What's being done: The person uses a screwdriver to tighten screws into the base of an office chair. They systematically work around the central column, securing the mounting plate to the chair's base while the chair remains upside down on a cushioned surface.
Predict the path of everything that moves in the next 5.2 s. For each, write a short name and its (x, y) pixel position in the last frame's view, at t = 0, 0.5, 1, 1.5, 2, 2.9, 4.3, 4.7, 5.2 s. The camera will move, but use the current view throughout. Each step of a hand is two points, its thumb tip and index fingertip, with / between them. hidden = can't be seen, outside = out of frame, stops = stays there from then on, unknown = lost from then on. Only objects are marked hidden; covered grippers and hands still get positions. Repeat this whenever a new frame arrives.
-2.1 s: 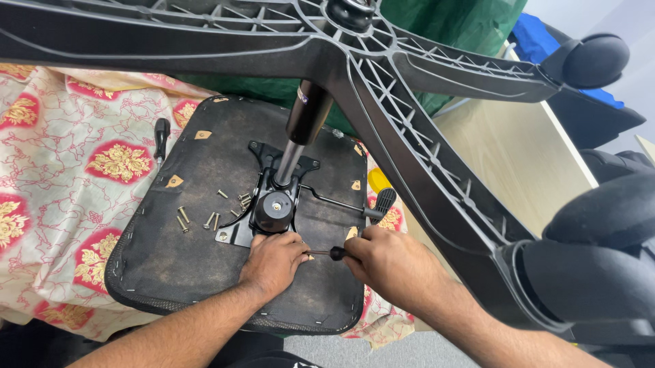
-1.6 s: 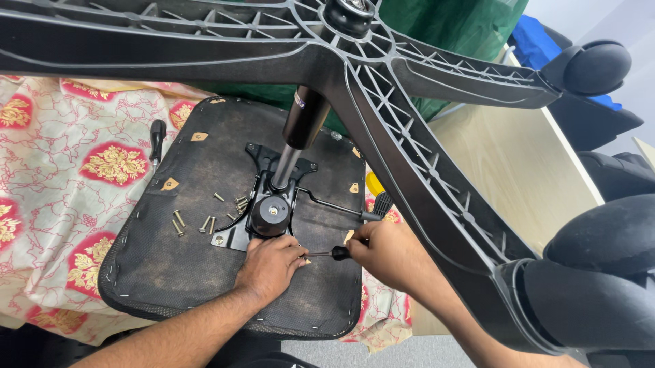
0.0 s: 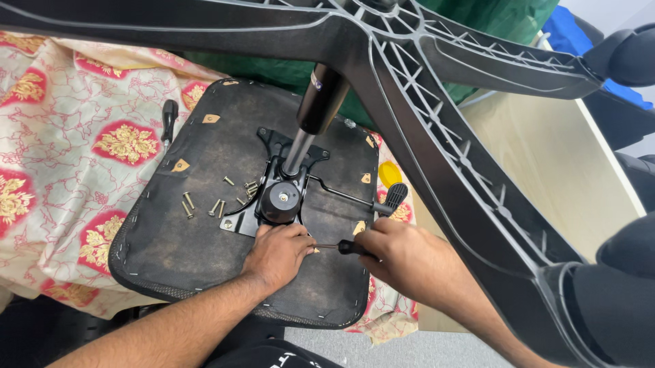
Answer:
black-handled screwdriver: (348, 247) (351, 244) (346, 247) (351, 244) (348, 240) (351, 240) (346, 235) stops
right hand: (368, 266)/(365, 246) (369, 242)/(372, 243) (365, 269)/(363, 249) (364, 242)/(370, 243) (368, 251)/(355, 238) (370, 255)/(362, 235) (358, 229)/(365, 228) (368, 250)/(357, 227) (355, 226)/(366, 228)

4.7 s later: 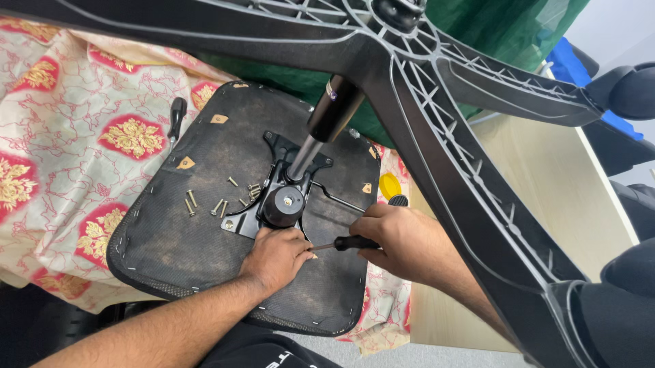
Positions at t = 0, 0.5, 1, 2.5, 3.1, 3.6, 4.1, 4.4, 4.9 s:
right hand: (365, 258)/(355, 235) (354, 234)/(364, 236) (359, 260)/(356, 247) (351, 254)/(349, 240) (363, 257)/(363, 241) (352, 252)/(366, 231) (357, 236)/(367, 238) (356, 258)/(355, 228) (356, 227)/(376, 239)

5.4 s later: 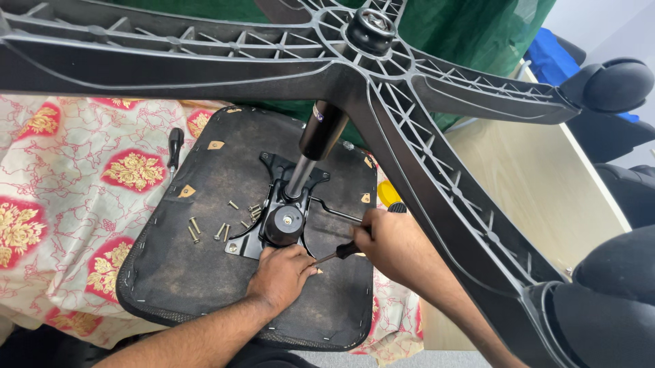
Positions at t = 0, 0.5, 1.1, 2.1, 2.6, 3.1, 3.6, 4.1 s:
right hand: (355, 230)/(367, 237) (352, 245)/(363, 245) (340, 248)/(355, 246) (347, 258)/(363, 237) (349, 239)/(357, 238) (351, 266)/(346, 252) (350, 269)/(345, 246) (344, 241)/(360, 239)

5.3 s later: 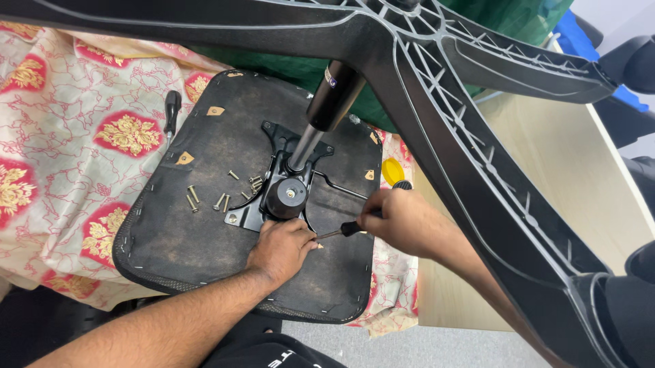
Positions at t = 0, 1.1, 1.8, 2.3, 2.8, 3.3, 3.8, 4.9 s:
black-handled screwdriver: (350, 228) (342, 233) (338, 232) (345, 237) (348, 233) (335, 235) (344, 234) (347, 240)
right hand: (363, 223)/(366, 221) (357, 245)/(361, 232) (355, 244)/(358, 228) (365, 248)/(360, 218) (362, 231)/(379, 232) (341, 240)/(356, 233) (369, 249)/(367, 233) (359, 239)/(365, 241)

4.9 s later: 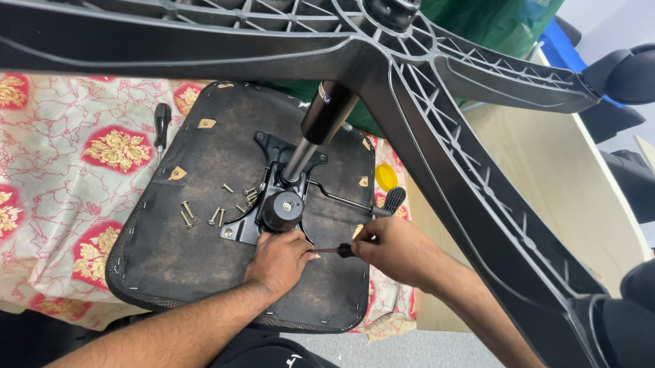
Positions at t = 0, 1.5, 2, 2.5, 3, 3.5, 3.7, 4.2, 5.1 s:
right hand: (358, 250)/(364, 251) (350, 261)/(356, 256) (366, 287)/(352, 254) (346, 265)/(351, 248) (352, 238)/(363, 240) (361, 247)/(340, 240) (370, 252)/(344, 252) (375, 245)/(343, 240) (352, 254)/(347, 246)

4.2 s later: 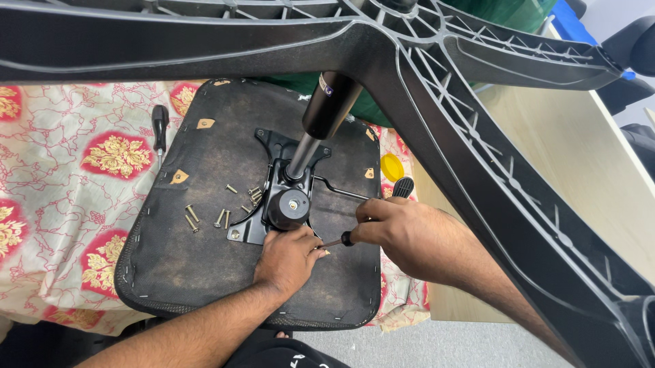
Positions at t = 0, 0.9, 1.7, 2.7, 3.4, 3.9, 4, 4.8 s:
right hand: (383, 238)/(350, 234) (360, 249)/(355, 240) (364, 245)/(369, 236) (376, 249)/(366, 225) (359, 238)/(363, 230) stops

